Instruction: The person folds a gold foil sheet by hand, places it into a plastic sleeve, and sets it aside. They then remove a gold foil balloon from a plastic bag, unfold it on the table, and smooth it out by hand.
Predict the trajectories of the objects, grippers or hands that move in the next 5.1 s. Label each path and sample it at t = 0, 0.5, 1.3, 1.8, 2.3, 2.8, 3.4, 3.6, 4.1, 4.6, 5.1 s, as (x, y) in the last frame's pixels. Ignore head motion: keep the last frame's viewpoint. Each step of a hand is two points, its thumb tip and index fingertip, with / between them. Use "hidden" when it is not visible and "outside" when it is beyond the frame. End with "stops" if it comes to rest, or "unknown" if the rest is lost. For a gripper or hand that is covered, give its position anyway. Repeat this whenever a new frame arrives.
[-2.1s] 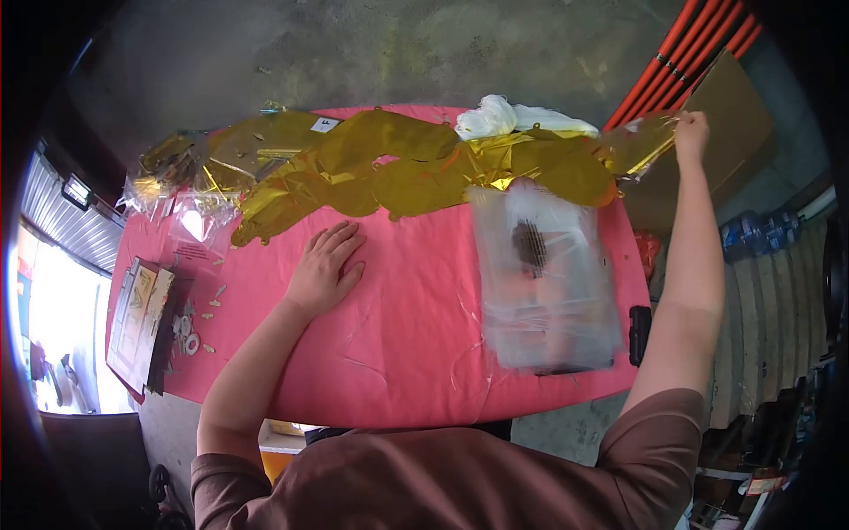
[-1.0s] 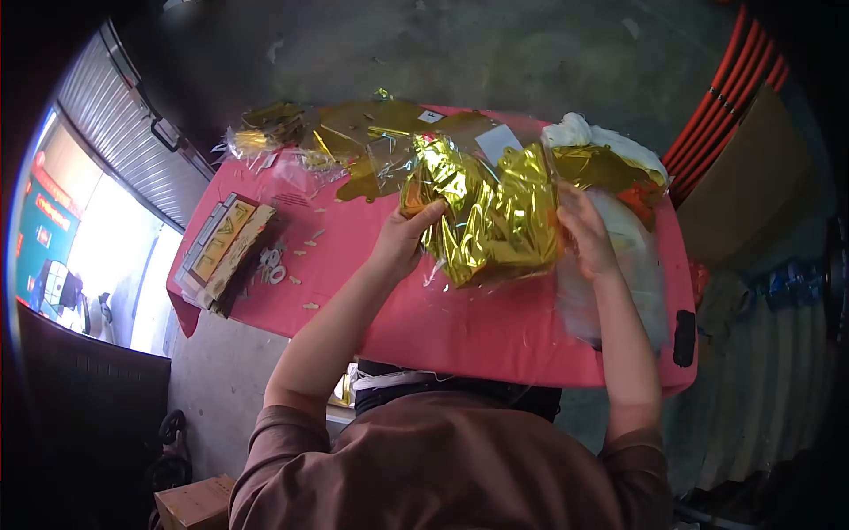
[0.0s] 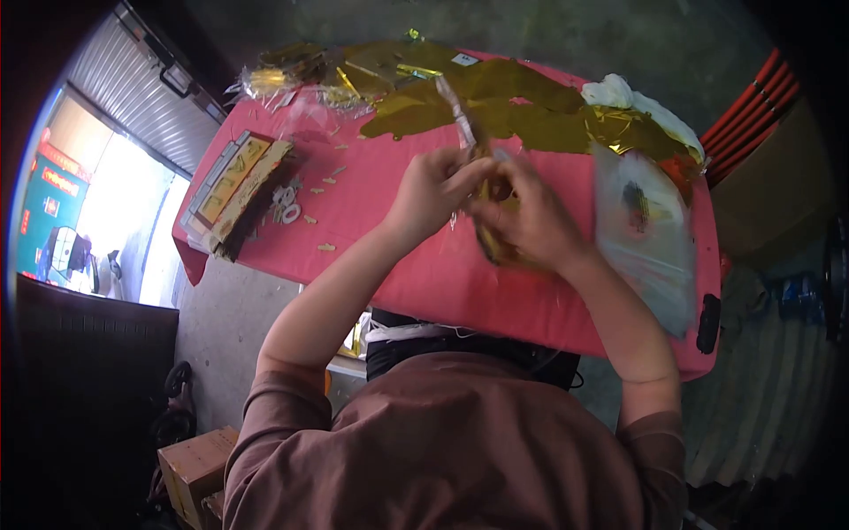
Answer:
stack of gold foil letter A balloons: (497, 212) (525, 223) (515, 208) (554, 185) (564, 205) (596, 166) (567, 181) (593, 218) (626, 143) (531, 140) (504, 159)
clear plastic bag labeled A: (480, 172) (516, 179) (509, 190) (539, 166) (545, 155) (571, 139) (508, 154) (476, 150) (477, 200) (489, 247) (489, 247)
left hand: (487, 165)/(474, 180) (514, 194)/(504, 214) (456, 210)/(456, 225) (542, 222)/(540, 232) (562, 159)/(530, 174) (494, 182)/(504, 200) (434, 124)/(440, 141) (399, 114)/(401, 122) (412, 150)/(405, 160) (462, 115)/(511, 140) (433, 136)/(489, 150)
right hand: (475, 206)/(488, 177) (527, 190)/(528, 188) (579, 168)/(572, 161) (558, 187)/(577, 170) (565, 176)/(572, 172) (619, 142)/(612, 139) (628, 163)/(620, 145) (625, 175)/(616, 150) (676, 134)/(667, 115) (580, 136)/(572, 125) (624, 78)/(621, 92)

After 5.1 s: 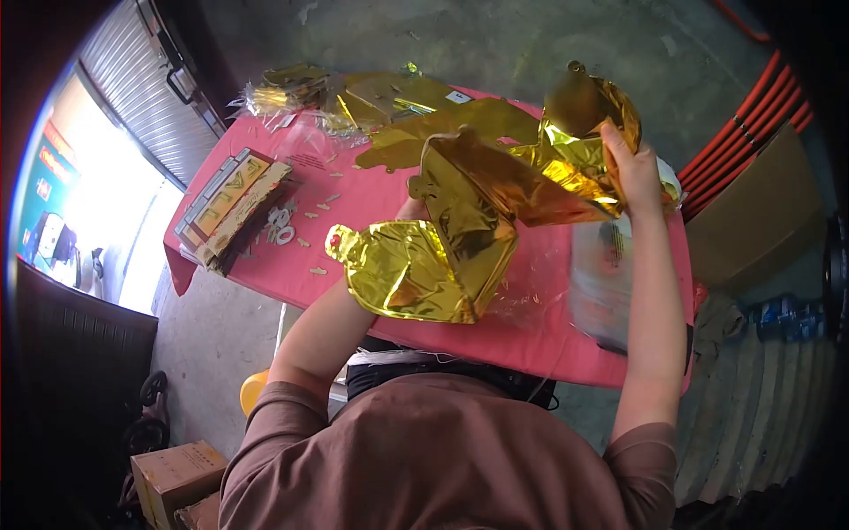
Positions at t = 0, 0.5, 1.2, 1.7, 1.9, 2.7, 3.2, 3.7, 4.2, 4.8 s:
stack of gold foil letter A balloons: (491, 199) (540, 220) (484, 146) (458, 104) (430, 76) (448, 85) (522, 81) (459, 83) (349, 122) (354, 126)
clear plastic bag labeled A: (511, 298) (511, 298) (511, 298) (511, 298) (511, 298) (511, 298) (511, 298) (511, 298) (511, 298) (476, 274)
left hand: (427, 173)/(477, 189) (426, 261)/(438, 256) (316, 144)/(317, 147) (279, 101)/(284, 94) (281, 62)/(284, 56) (255, 77)/(270, 67) (384, 110)/(371, 76) (330, 78)/(331, 73) (268, 135)/(270, 132) (351, 158)/(349, 140)
right hand: (605, 126)/(601, 138) (662, 98)/(641, 89) (619, 56)/(606, 46) (620, 36)/(618, 47) (579, 20)/(597, 38) outside/(560, 4) outside outside (431, 155)/(411, 150) (497, 254)/(509, 212)

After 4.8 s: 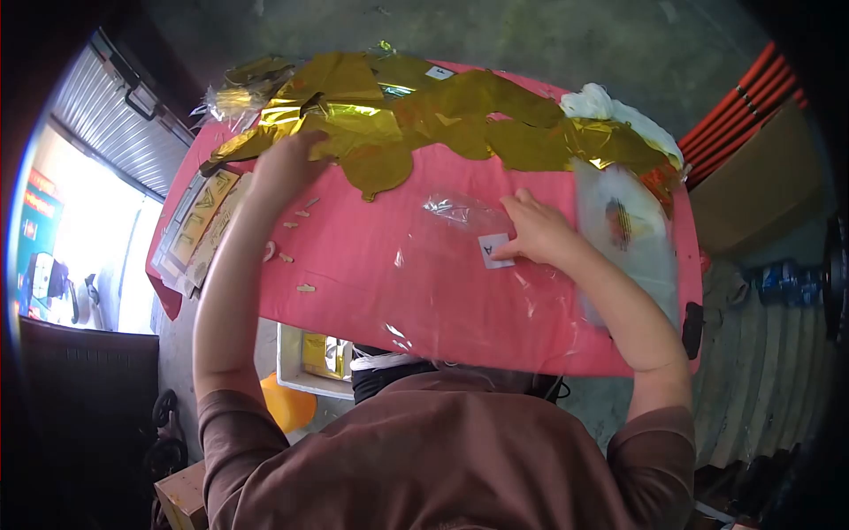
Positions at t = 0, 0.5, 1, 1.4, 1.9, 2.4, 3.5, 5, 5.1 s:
clear plastic bag labeled A: (478, 278) (658, 214) hidden hidden hidden hidden hidden hidden hidden
gold foil letter A balloon: hidden hidden hidden hidden hidden (333, 115) (218, 65) (442, 202) (439, 200)
left hand: (324, 159)/(320, 138) (393, 197)/(397, 178) (395, 198)/(401, 192) (390, 197)/(395, 191) (377, 195)/(371, 185) (371, 185)/(364, 186) (327, 31)/(324, 21) (333, 179)/(329, 148) (324, 160)/(324, 134)
right hand: (497, 248)/(507, 199) (708, 227)/(705, 222) (644, 395)/(646, 391) (578, 335)/(583, 318) (559, 324)/(554, 306) (584, 403)/(564, 392) (480, 245)/(474, 239) (470, 243)/(468, 202) (470, 242)/(469, 200)

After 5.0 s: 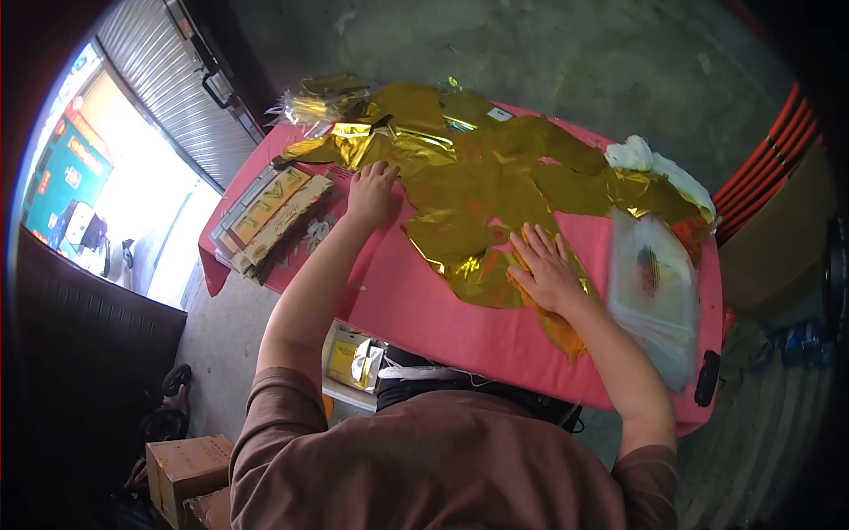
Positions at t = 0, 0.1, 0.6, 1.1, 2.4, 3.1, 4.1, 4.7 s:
gold foil letter A balloon: (491, 232) (489, 229) (488, 225) (489, 230) (496, 217) (489, 216) (482, 264) (482, 264)
stack of long gold foil balloons: (517, 139) (517, 139) (517, 139) (517, 139) (517, 139) (509, 136) (507, 95) (482, 197)
left hand: (396, 196)/(396, 167) (390, 178)/(393, 155) (384, 150)/(384, 139) (452, 197)/(452, 172) (476, 240)/(484, 210) (481, 240)/(482, 208) (482, 238)/(483, 206) (473, 204)/(473, 205)
right hand: (512, 271)/(515, 234) (512, 270)/(516, 233) (513, 270)/(515, 234) (512, 268)/(517, 231) (524, 178)/(532, 165) (468, 153)/(466, 121) (527, 69)/(524, 66) (500, 193)/(498, 161)

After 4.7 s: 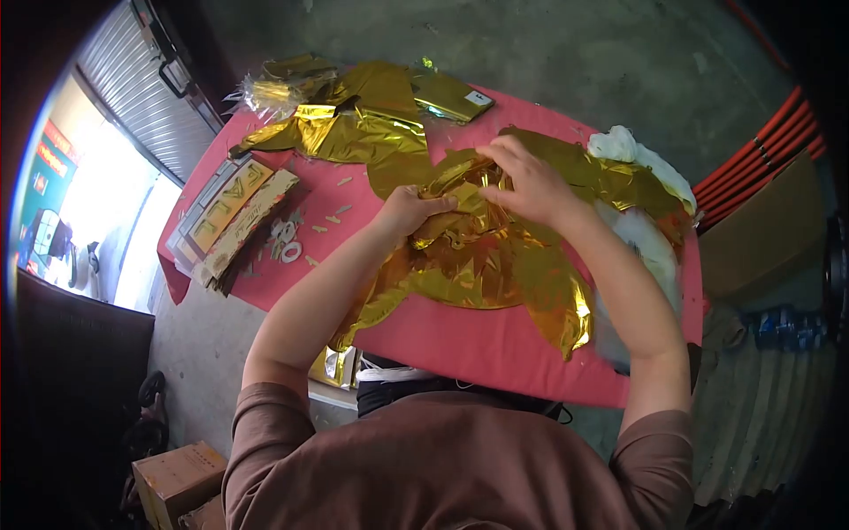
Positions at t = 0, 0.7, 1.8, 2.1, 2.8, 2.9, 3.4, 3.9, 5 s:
gold foil letter A balloon: (464, 258) (464, 258) (464, 258) (464, 258) (491, 235) (504, 237) (502, 222) (478, 248) (478, 248)
stack of long gold foil balloons: (464, 192) (464, 214) (488, 116) (494, 108) (463, 111) stops
long gold foil balloon: hidden (485, 208) (721, 182) (692, 212) (650, 132) (644, 129) (633, 91) (485, 230) hidden
left hand: (454, 199)/(453, 199) (436, 199)/(441, 212) (458, 68)/(462, 71) (447, 67)/(449, 69) (497, 223)/(506, 189) (513, 225)/(523, 192) (468, 227)/(474, 195) (413, 220)/(441, 197) (410, 203)/(409, 172)
right hand: (486, 189)/(485, 153) (491, 221)/(491, 220) unknown

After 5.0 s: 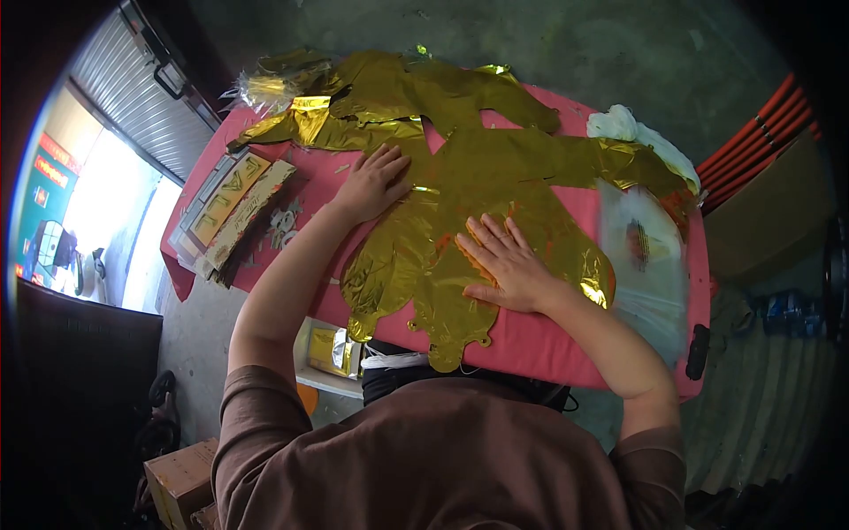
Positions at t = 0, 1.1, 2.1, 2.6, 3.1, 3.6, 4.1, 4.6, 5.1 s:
left hand: (407, 187)/(405, 157) (314, 126)/(317, 103) (426, 203)/(435, 177) (430, 192)/(436, 167) (427, 198)/(435, 170) (428, 199)/(435, 171) (425, 198)/(432, 171) (465, 193)/(468, 173) (465, 195)/(470, 171)

